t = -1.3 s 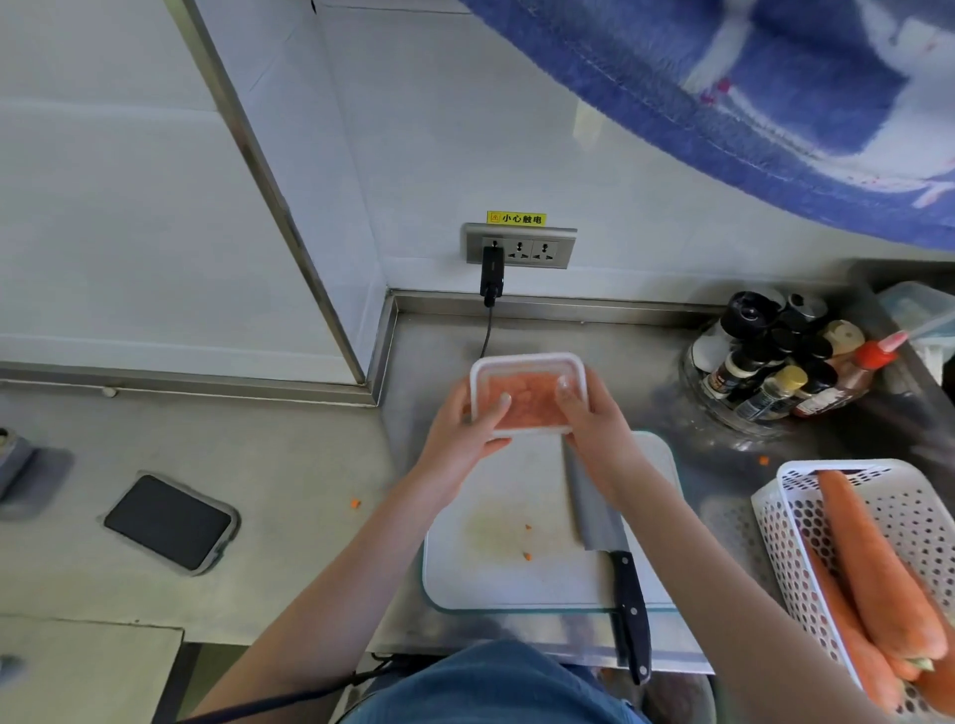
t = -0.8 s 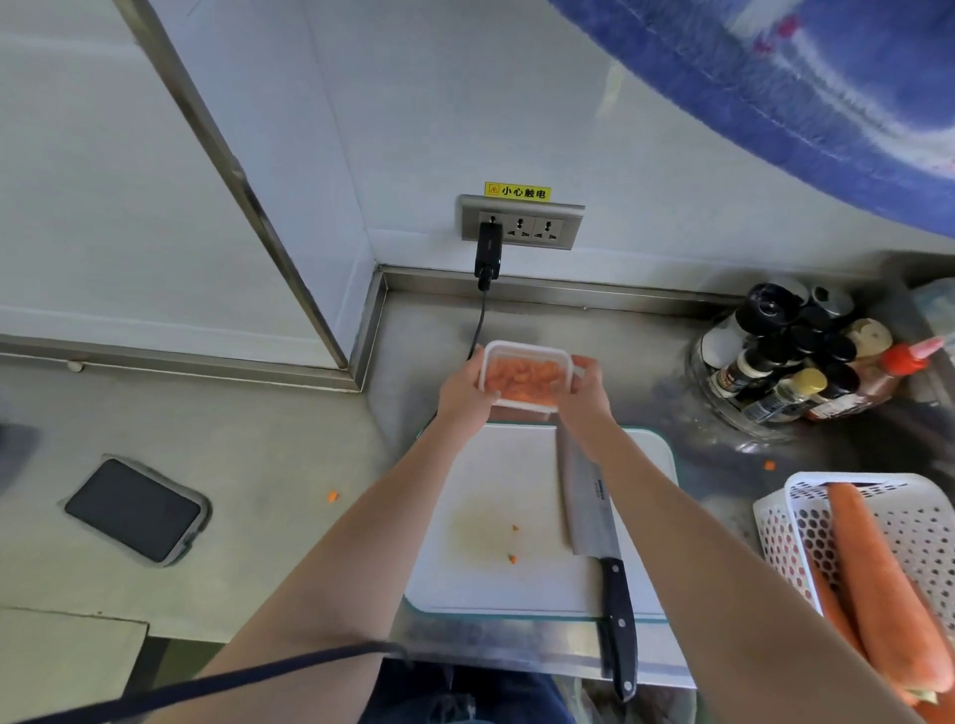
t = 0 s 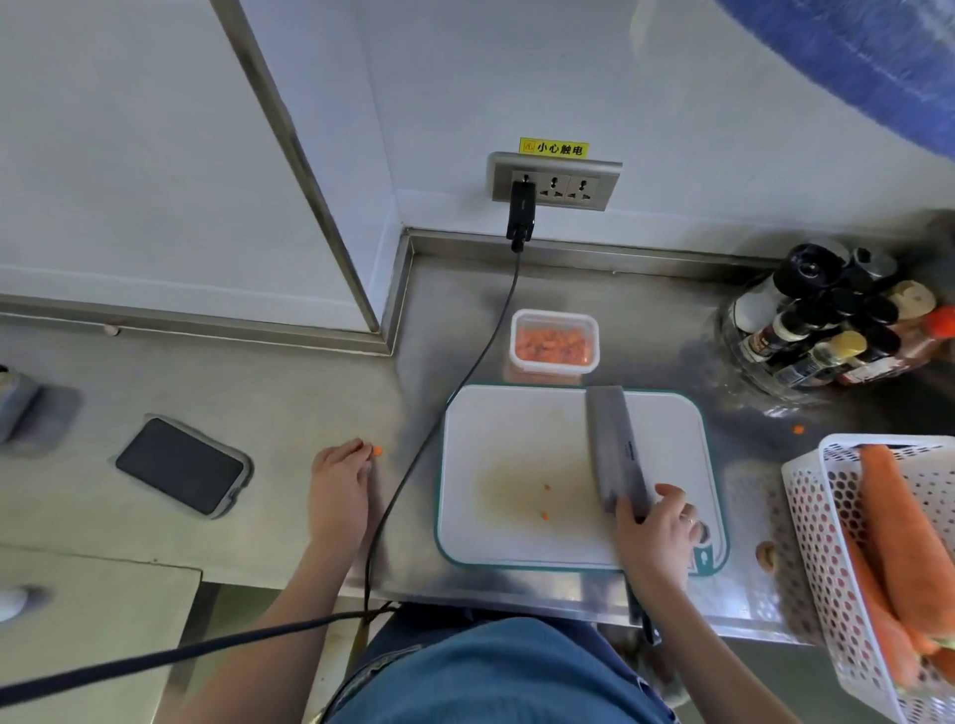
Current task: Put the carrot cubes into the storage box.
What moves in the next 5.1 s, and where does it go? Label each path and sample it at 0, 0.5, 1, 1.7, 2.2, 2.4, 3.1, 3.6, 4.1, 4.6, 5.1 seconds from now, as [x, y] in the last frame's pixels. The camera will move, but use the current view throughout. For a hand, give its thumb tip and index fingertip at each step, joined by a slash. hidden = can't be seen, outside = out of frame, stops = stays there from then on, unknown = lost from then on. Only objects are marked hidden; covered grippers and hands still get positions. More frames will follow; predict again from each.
black-handled cleaver: [625, 485] [625, 487] [625, 534] [715, 598] [653, 549] [591, 523] [769, 596] [771, 594] [774, 609] [777, 628] [744, 585]
left hand: [362, 470]/[368, 452] [380, 457]/[382, 448] [521, 473]/[519, 447] [475, 493]/[457, 455] [505, 532]/[507, 479] [486, 505]/[488, 458] [488, 504]/[482, 461] [472, 504]/[464, 462] [671, 571]/[696, 506] [663, 579]/[719, 510] [676, 559]/[694, 503]
right hand: [625, 501]/[657, 494] [631, 525]/[646, 513] [614, 550]/[637, 546] [713, 609]/[708, 624] [638, 566]/[641, 586] [583, 547]/[587, 567] [752, 610]/[750, 628] [750, 608]/[748, 622] [750, 630]/[746, 641] [750, 642]/[748, 659] [718, 593]/[712, 610]

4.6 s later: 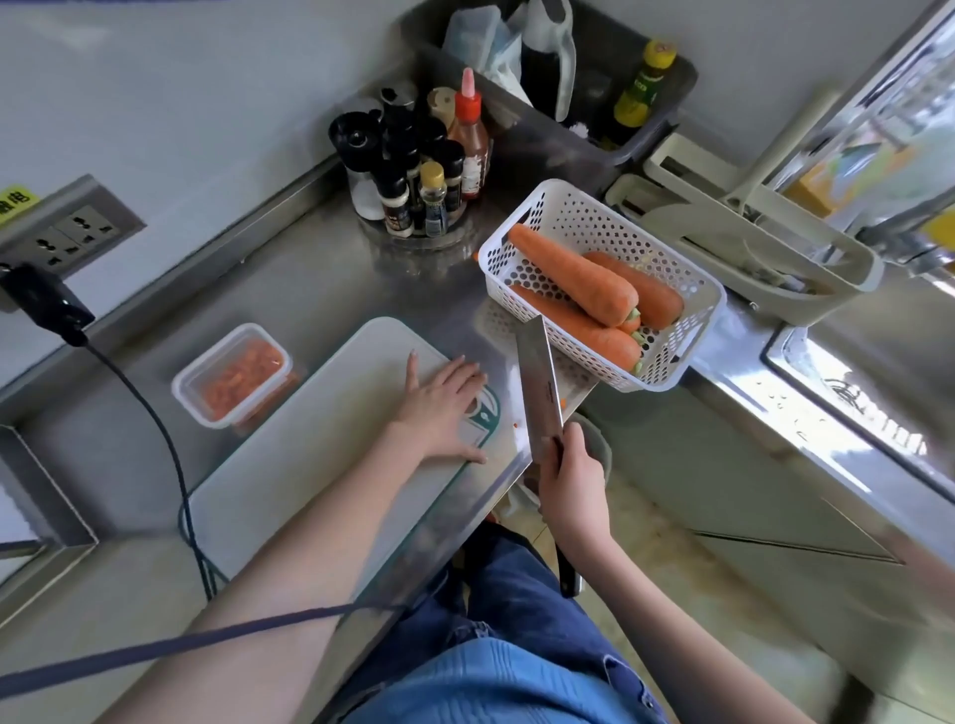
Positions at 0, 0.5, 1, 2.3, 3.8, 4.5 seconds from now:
black-handled cleaver: [545, 418] [509, 412] [540, 426] [566, 473] [388, 470] [385, 479]
white cutting board with green rim: [336, 470] [314, 477] [313, 511] stops
left hand: [487, 450]/[478, 365] [468, 438]/[446, 386] [466, 455]/[448, 408] [473, 466]/[467, 436] [293, 504]/[292, 506] [292, 514]/[287, 520]
right hand: [549, 438]/[554, 451] [511, 428]/[518, 442] [541, 442]/[548, 459] [565, 495]/[570, 516] [423, 474]/[422, 455] [359, 461]/[357, 462]

